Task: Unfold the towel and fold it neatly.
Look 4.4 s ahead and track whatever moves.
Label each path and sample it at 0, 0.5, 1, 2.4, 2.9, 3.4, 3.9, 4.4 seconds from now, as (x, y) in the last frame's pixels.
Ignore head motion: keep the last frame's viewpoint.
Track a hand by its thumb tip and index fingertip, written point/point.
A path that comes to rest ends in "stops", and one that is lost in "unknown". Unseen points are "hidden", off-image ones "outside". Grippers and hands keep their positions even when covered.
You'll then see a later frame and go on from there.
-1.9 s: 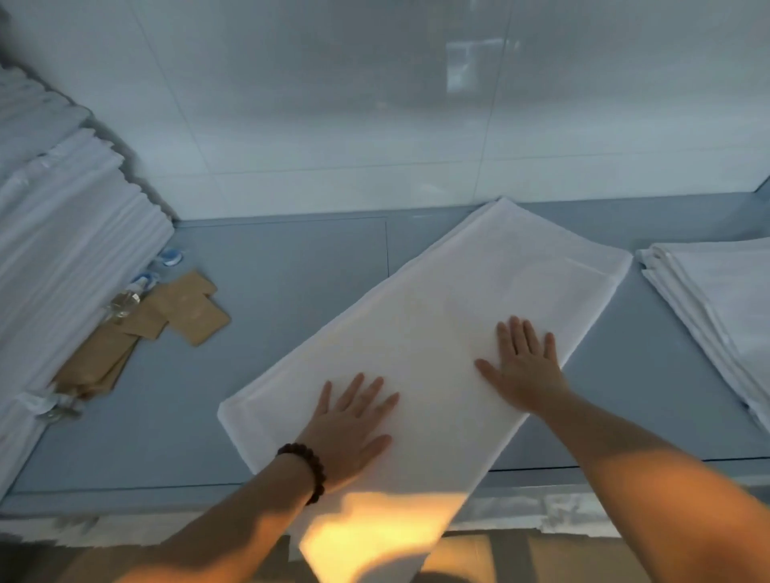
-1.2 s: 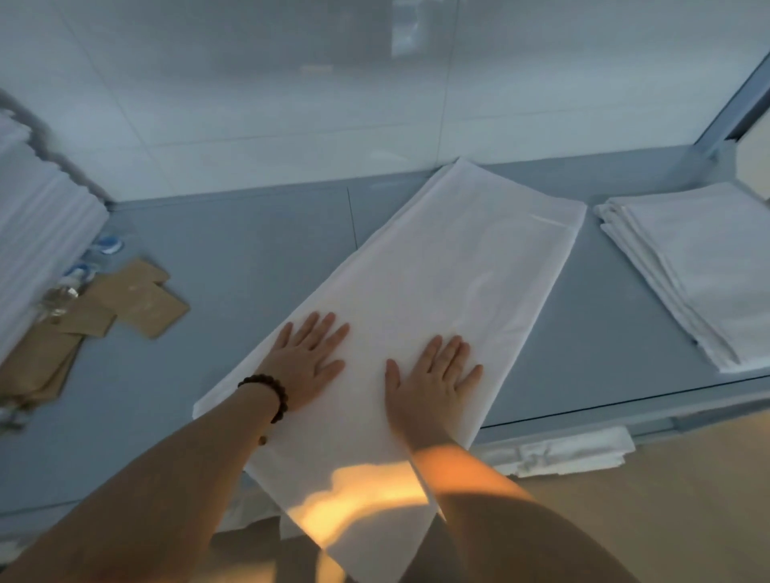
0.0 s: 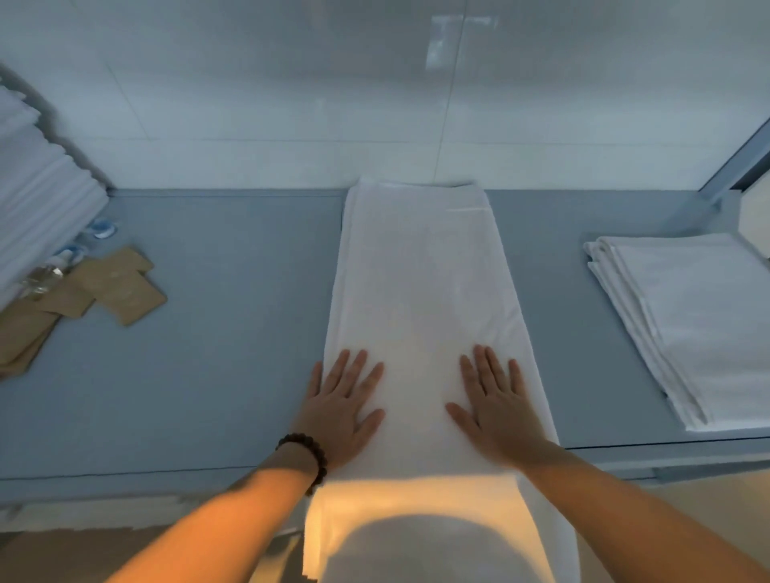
white towel: (427, 349) (431, 353) (431, 353) (433, 442) (423, 427) (407, 405) (401, 330) (401, 332)
left hand: (378, 405)/(378, 360) (391, 409)/(393, 367) (377, 446)/(386, 394) (316, 480)/(346, 459) unknown
right hand: (451, 400)/(465, 353) (492, 406)/(482, 361) (537, 442)/(512, 400) (583, 502)/(548, 490) unknown

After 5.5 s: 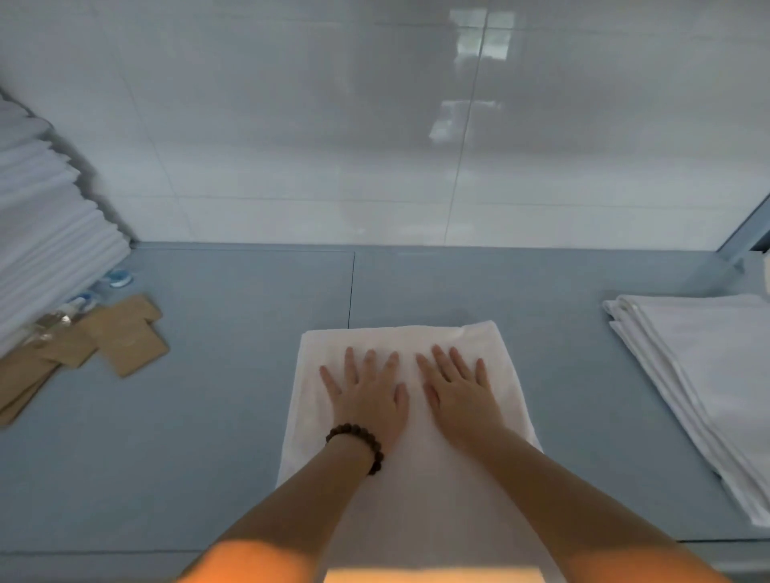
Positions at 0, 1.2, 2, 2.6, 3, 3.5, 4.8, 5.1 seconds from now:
white towel: (415, 439) (415, 439) (405, 390) (406, 399) (399, 398) (398, 397) (398, 401) (399, 405)
left hand: (401, 382)/(393, 349) (416, 488)/(391, 434) (409, 453)/(386, 407) (370, 426)/(360, 394) (395, 475)/(372, 429) (401, 480)/(373, 431) (355, 433)/(328, 383) (331, 391)/(311, 354)
right hand: (426, 381)/(422, 349) (423, 467)/(436, 418) (430, 445)/(438, 402) (403, 496)/(443, 467) (404, 469)/(393, 430) (432, 442)/(421, 401) (396, 441)/(416, 399) (386, 439)/(417, 400)

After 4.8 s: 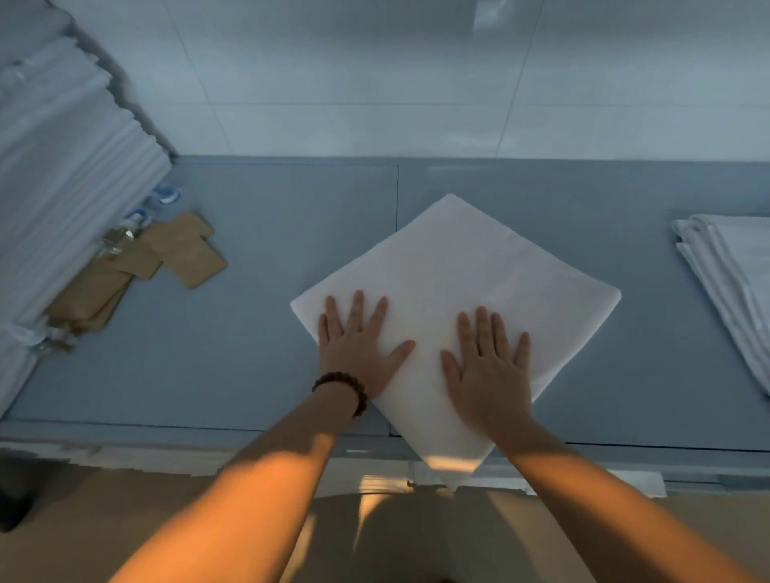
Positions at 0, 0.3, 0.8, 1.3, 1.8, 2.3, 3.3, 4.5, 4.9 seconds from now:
white towel: (451, 315) (452, 319) (454, 338) (478, 322) (401, 321) (376, 322) stops
folded white towel: (740, 288) (740, 288) (740, 288) (740, 288) (740, 288) (740, 288) (740, 288) (740, 288) outside
left hand: (409, 342)/(381, 297) (386, 304)/(362, 270) (426, 390)/(391, 339) (428, 360)/(412, 311) (346, 362)/(332, 315) (325, 357)/(301, 321) (689, 391)/(641, 331) outside outside
right hand: (448, 350)/(467, 314) (439, 348)/(468, 315) (501, 351)/(505, 310) (543, 378)/(548, 334) (459, 365)/(463, 321) (438, 366)/(448, 325) (767, 395)/(766, 360) outside outside

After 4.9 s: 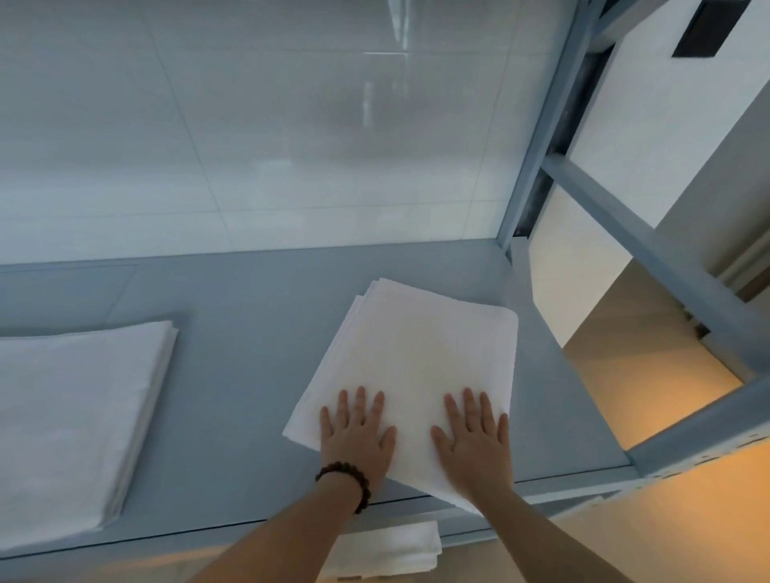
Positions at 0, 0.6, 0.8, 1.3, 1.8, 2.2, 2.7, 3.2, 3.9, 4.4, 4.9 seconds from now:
folded white towel: (415, 379) (352, 386) (330, 390) (326, 391) (326, 433) (325, 436) (321, 440) (289, 413) (28, 410) outside (8, 436)
left hand: (389, 422)/(378, 385) (273, 423)/(271, 395) (244, 415)/(244, 387) (277, 406)/(268, 373) (264, 436)/(255, 401) (251, 413)/(236, 389) (244, 422)/(237, 400) (169, 395)/(181, 373) outside outside outside
right hand: (438, 424)/(454, 389) (270, 466)/(297, 427) (251, 459)/(265, 431) (363, 385)/(369, 354) (366, 436)/(378, 396) (388, 404)/(406, 370) (393, 401)/(393, 383) (375, 375)/(359, 362) (128, 366)/(123, 357) (90, 382)/(94, 375) (82, 402)/(107, 377)

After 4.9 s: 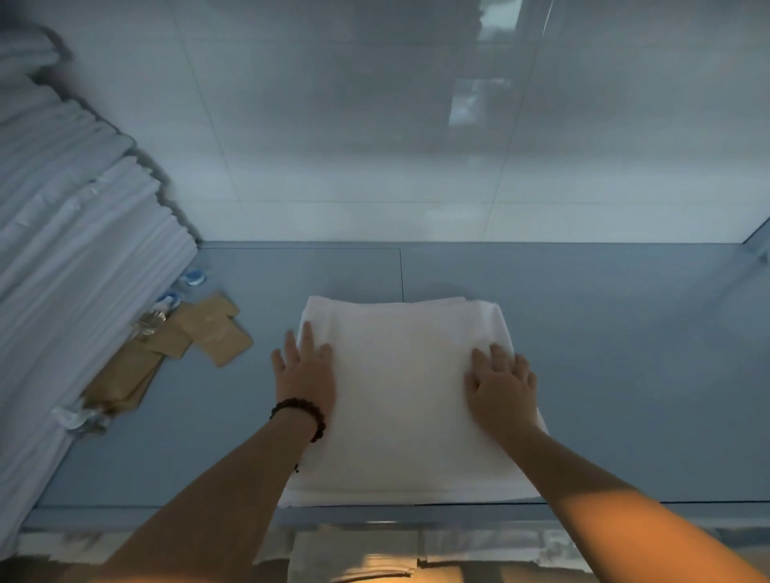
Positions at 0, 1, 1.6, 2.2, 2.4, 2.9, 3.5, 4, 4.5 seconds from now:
folded white towel: (407, 397) (399, 397) (402, 398) (392, 431) (391, 432) (391, 432) (391, 432) (391, 432) (390, 426)
left hand: (325, 360)/(327, 351) (322, 378)/(286, 382) (352, 393)/(338, 351) (342, 430)/(325, 386) (338, 432)/(322, 385) (347, 362)/(344, 336) (338, 442)/(331, 400) (328, 461)/(317, 414) (325, 407)/(320, 371)
right hand: (473, 372)/(475, 352) (455, 380)/(483, 348) (372, 412)/(378, 374) (444, 422)/(460, 383) (381, 426)/(374, 387) (382, 386)/(384, 356) (435, 432)/(441, 394) (452, 450)/(455, 411) (448, 408)/(467, 366)

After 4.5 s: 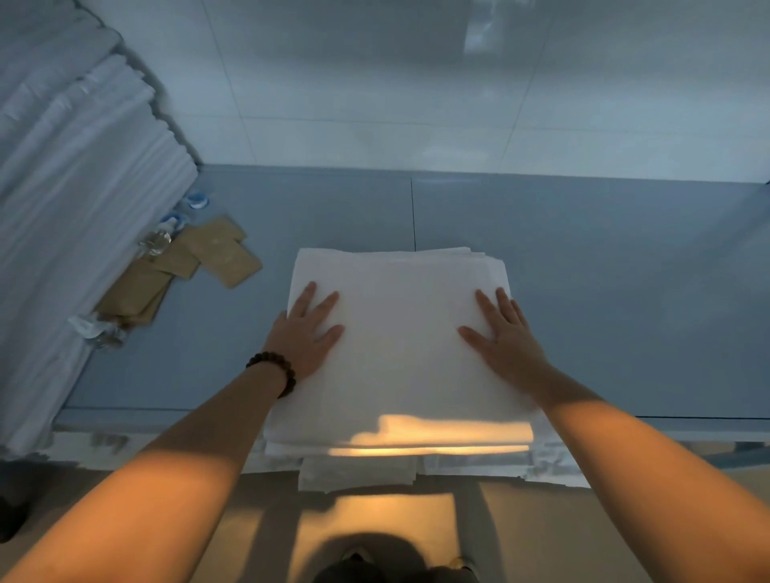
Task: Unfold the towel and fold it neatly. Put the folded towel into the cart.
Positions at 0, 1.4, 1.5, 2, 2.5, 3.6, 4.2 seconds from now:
folded white towel: (403, 343) (403, 349) (403, 351) (397, 364) (402, 373) outside outside
left hand: (339, 325)/(332, 292) (334, 331)/(311, 284) (337, 333)/(313, 285) (331, 350)/(305, 301) (330, 367)/(299, 319) outside unknown
right hand: (460, 328)/(480, 291) (466, 332)/(505, 284) (468, 332)/(497, 285) (469, 334)/(485, 291) (467, 333)/(476, 287) (174, 561)/(105, 520) outside

